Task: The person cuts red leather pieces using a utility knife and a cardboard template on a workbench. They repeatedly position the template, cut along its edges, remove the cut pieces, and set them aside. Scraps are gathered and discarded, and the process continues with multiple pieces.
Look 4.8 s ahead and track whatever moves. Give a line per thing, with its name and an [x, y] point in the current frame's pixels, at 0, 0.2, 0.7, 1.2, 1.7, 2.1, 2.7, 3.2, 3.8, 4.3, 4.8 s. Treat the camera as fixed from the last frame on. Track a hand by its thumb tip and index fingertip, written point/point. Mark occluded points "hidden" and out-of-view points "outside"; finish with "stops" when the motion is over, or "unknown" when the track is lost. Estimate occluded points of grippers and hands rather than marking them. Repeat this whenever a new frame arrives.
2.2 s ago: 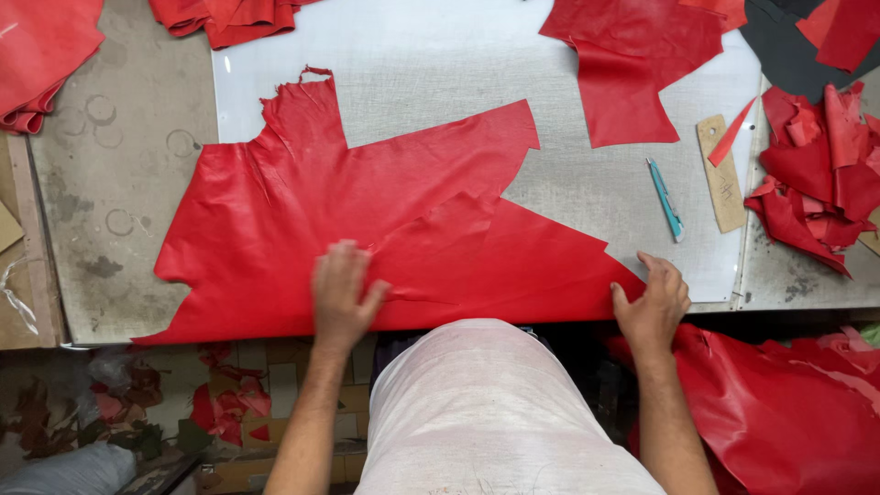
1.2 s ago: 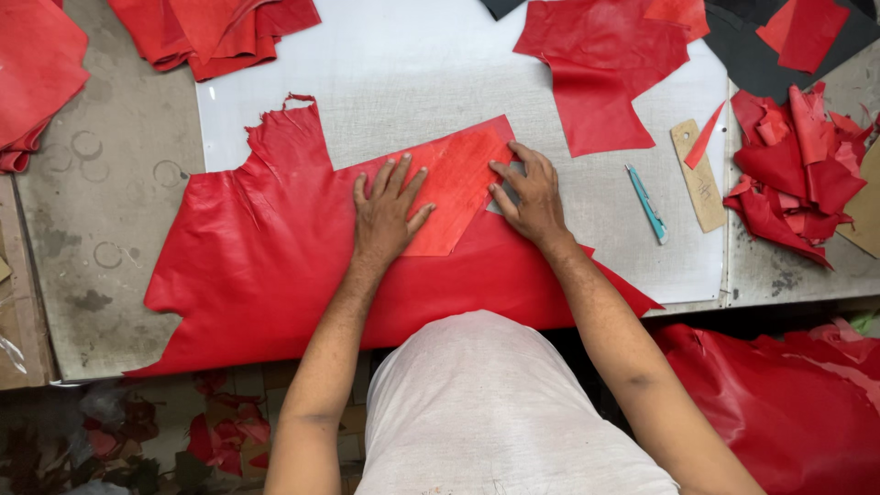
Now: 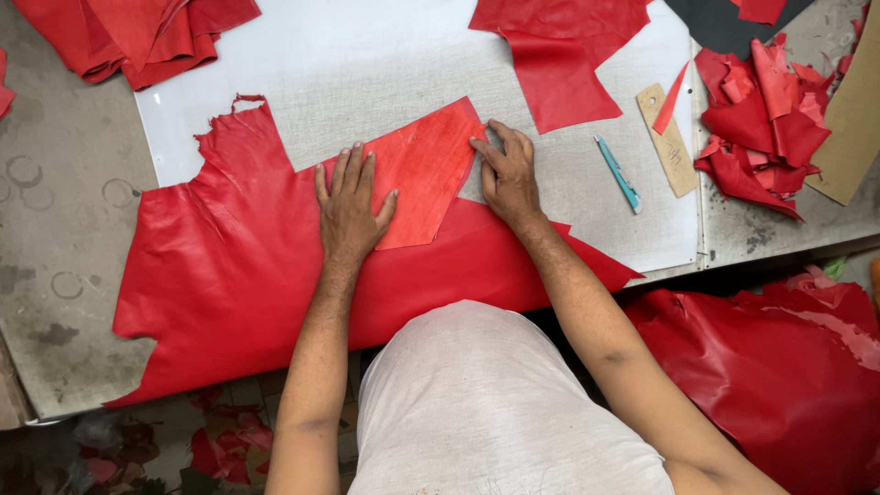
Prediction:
teal utility knife: [617, 175] [617, 175] [617, 175] [617, 175] [639, 171] [387, 210] [351, 181] [363, 263] [376, 248] [437, 232] [502, 235]
left hand: [395, 192]/[370, 154] [394, 193]/[370, 155] [393, 191]/[369, 154] [392, 192]/[365, 153] [342, 183]/[362, 142] [318, 178]/[346, 144] [315, 183]/[337, 160] [324, 172]/[332, 145] [354, 197]/[330, 149] [352, 193]/[338, 154] [388, 212]/[371, 139]
right hand: [489, 155]/[472, 140] [495, 156]/[476, 138] [493, 156]/[473, 141] [568, 166]/[568, 143] [640, 189]/[643, 173] [392, 224]/[389, 197] [351, 188]/[345, 169] [359, 264]/[357, 246] [389, 258]/[377, 249] [453, 233]/[441, 231] [496, 235]/[495, 218]

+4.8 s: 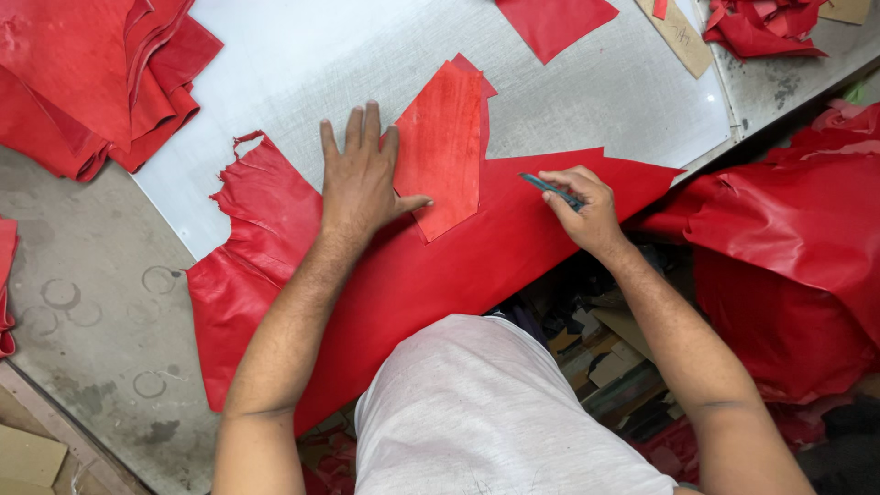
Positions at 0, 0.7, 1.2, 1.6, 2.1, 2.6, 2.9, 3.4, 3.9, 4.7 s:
teal utility knife: [553, 191] [517, 195] [520, 173] [489, 81] [479, 65] [507, 75] [508, 115] [484, 129] [478, 213] [489, 271]
large orange-red leather pattern piece: [443, 144] [443, 144] [443, 144] [443, 144] [443, 144] [443, 144] [443, 144] [443, 144] [443, 144] [438, 174]
left hand: [428, 202]/[390, 134] [439, 196]/[411, 146] [464, 168]/[448, 119] [464, 151]/[448, 101] [469, 149]/[453, 100] [468, 150]/[453, 101] [462, 151]/[460, 98] [454, 179]/[463, 118] [454, 180]/[462, 119] [450, 157]/[437, 105]
right hand: [545, 193]/[541, 175] [495, 191]/[493, 179] [512, 176]/[510, 155] [487, 91]/[477, 61] [482, 72]/[468, 67] [527, 79]/[507, 74] [504, 120]/[508, 92] [477, 136]/[482, 117] [474, 215]/[476, 198] [480, 267]/[482, 246]

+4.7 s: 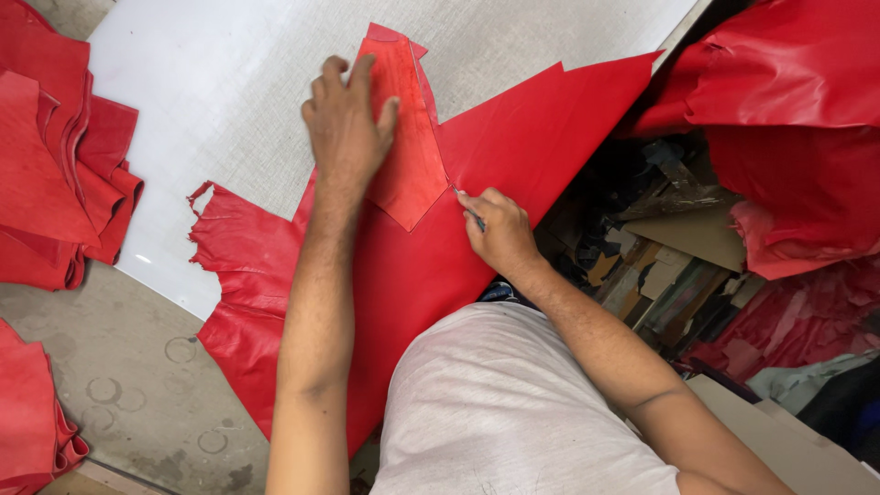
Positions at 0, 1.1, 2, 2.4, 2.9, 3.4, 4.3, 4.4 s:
large red leather hide: [399, 268] [399, 268] [399, 268] [339, 320] [317, 342] [344, 263] [371, 243] [391, 244]
teal utility knife: [474, 216] [470, 81] [595, 48] [592, 33] [572, 75] outside [616, 163] [624, 189]
large orange-red leather pattern piece: [396, 135] [253, 20] stops
left hand: [395, 113]/[358, 62] [457, 36]/[434, 21] [425, 170]/[424, 179] [287, 410]/[257, 422] [245, 242]/[228, 249] unknown
right hand: [467, 214]/[461, 193] [497, 76]/[468, 77] [572, 66]/[559, 56] [563, 57]/[561, 27] [555, 88]/[566, 73] outside [593, 144]/[600, 126] [594, 171]/[608, 163]

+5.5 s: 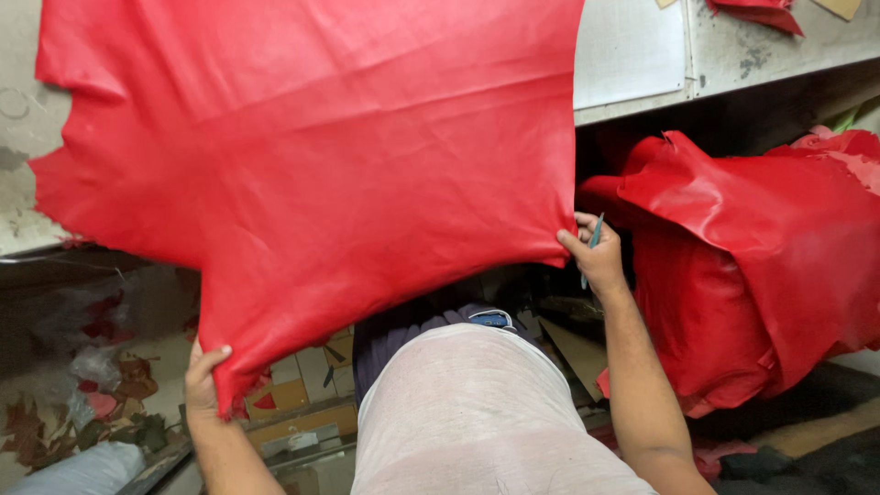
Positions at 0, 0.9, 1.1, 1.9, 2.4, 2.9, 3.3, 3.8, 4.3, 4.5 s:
large red leather hide: [330, 151] [364, 87] [378, 85] [361, 112] [337, 125] [291, 129] [293, 120] stops
teal utility knife: [594, 241] [596, 35] [604, 44] [618, 18] [593, 6] outside outside outside outside outside
left hand: [228, 344]/[227, 304] [132, 89]/[107, 93] [147, 100]/[135, 111] [132, 63]/[141, 92] [108, 25]/[90, 26] [176, 56]/[129, 19] [447, 45]/outside outside outside outside
right hand: [564, 230]/[569, 215] [570, 34]/[587, 42] [577, 43]/[592, 52] [583, 16]/outside outside outside outside outside outside outside

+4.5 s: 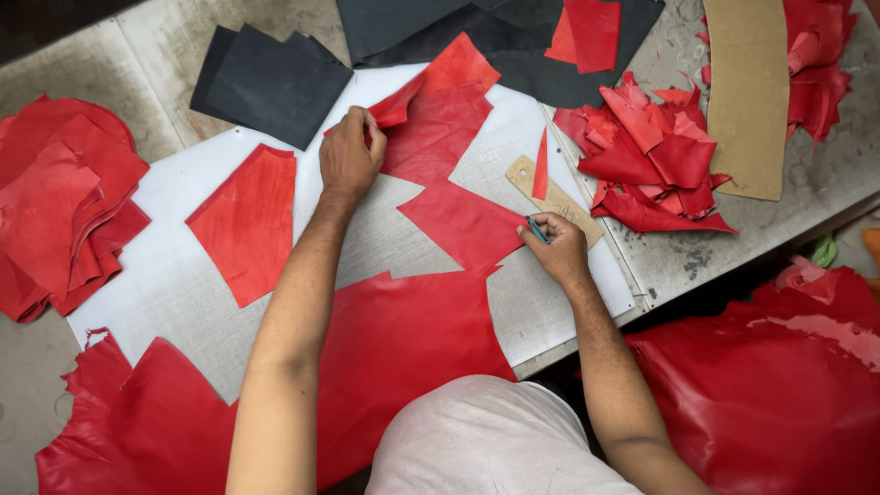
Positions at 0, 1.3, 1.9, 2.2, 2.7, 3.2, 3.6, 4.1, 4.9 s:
teal utility knife: [536, 230] [548, 224] [560, 223] [599, 142] [597, 40] [616, 12] [495, 184] [514, 214] [512, 218]
small smooth red leather panel: [463, 224] [503, 237] stops
small creased red leather panel: [396, 104] [447, 193] [458, 196] [458, 196] [458, 196] [445, 196] [464, 160] hidden hidden
small red leather panel with orange back: [461, 66] [461, 66] [463, 56] [395, 86] [368, 134] [358, 145] [358, 145] [378, 138] [451, 111]
small red leather panel with orange back: [584, 34] [584, 34] [584, 34] [584, 34] [592, 25] [590, 6] [422, 222] [449, 203] [465, 204]
left hand: [376, 126]/[369, 123] [448, 215]/[449, 206] [415, 68]/[406, 66] [379, 19]/[376, 54] [339, 153]/[318, 137] [409, 227]/[392, 234] [418, 221]/[401, 189] [352, 155]/[321, 150] [460, 156]/[468, 127]
right hand: [519, 229]/[527, 224] [532, 225]/[532, 225] [545, 216]/[542, 221] [584, 129]/[591, 135] [598, 54]/[605, 45] [608, 27]/[611, 27] [479, 206]/[479, 205] [491, 218]/[505, 202] [493, 222]/[507, 199]

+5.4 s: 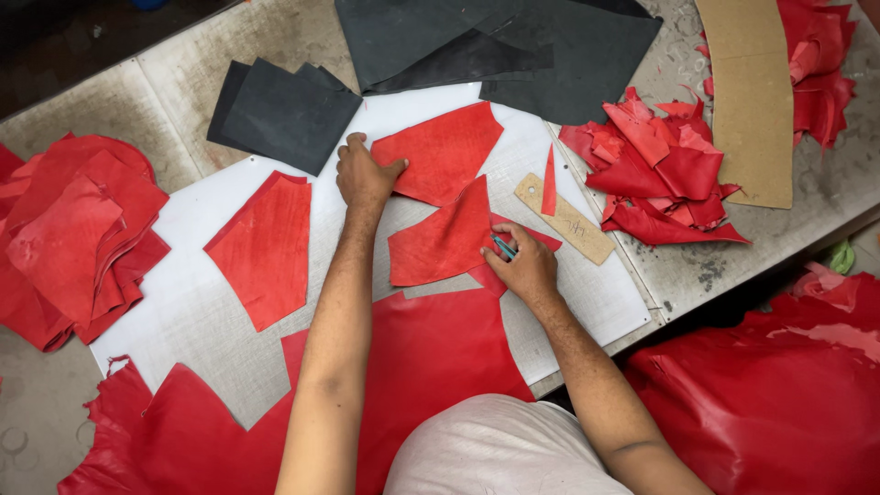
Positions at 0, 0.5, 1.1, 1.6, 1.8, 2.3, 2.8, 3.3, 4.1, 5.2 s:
teal utility knife: [503, 247] [506, 245] [507, 252] [508, 240] [508, 230] [527, 242] [549, 301] [584, 326] [585, 231] [576, 318]
small smooth red leather panel: [525, 241] [525, 241] [525, 241] [525, 241] [525, 241] [525, 241] [525, 241] [525, 241] [507, 233] [405, 381]
small red leather panel with orange back: [437, 154] [423, 119] [449, 225] [442, 239] [430, 248] [181, 255] [126, 248] [133, 268] hidden hidden
small red leather panel with orange back: [443, 239] [443, 239] [441, 283] hidden hidden hidden hidden hidden hidden hidden
left hand: [402, 162]/[368, 140] [414, 126]/[410, 89] [415, 255]/[392, 245] [421, 255]/[404, 247] [418, 252]/[397, 231] [181, 230]/[146, 189] [123, 277]/[52, 271] [469, 321]/[464, 293] [414, 375]/[376, 344] [372, 374]/[361, 360]
right hand: [484, 251]/[497, 229] [487, 252]/[501, 231] [483, 256]/[495, 233] [488, 256]/[499, 232] [494, 242]/[499, 228] [505, 243]/[508, 235] [531, 300]/[530, 290] [559, 322]/[557, 313] [562, 244]/[575, 229] [552, 321]/[544, 307]

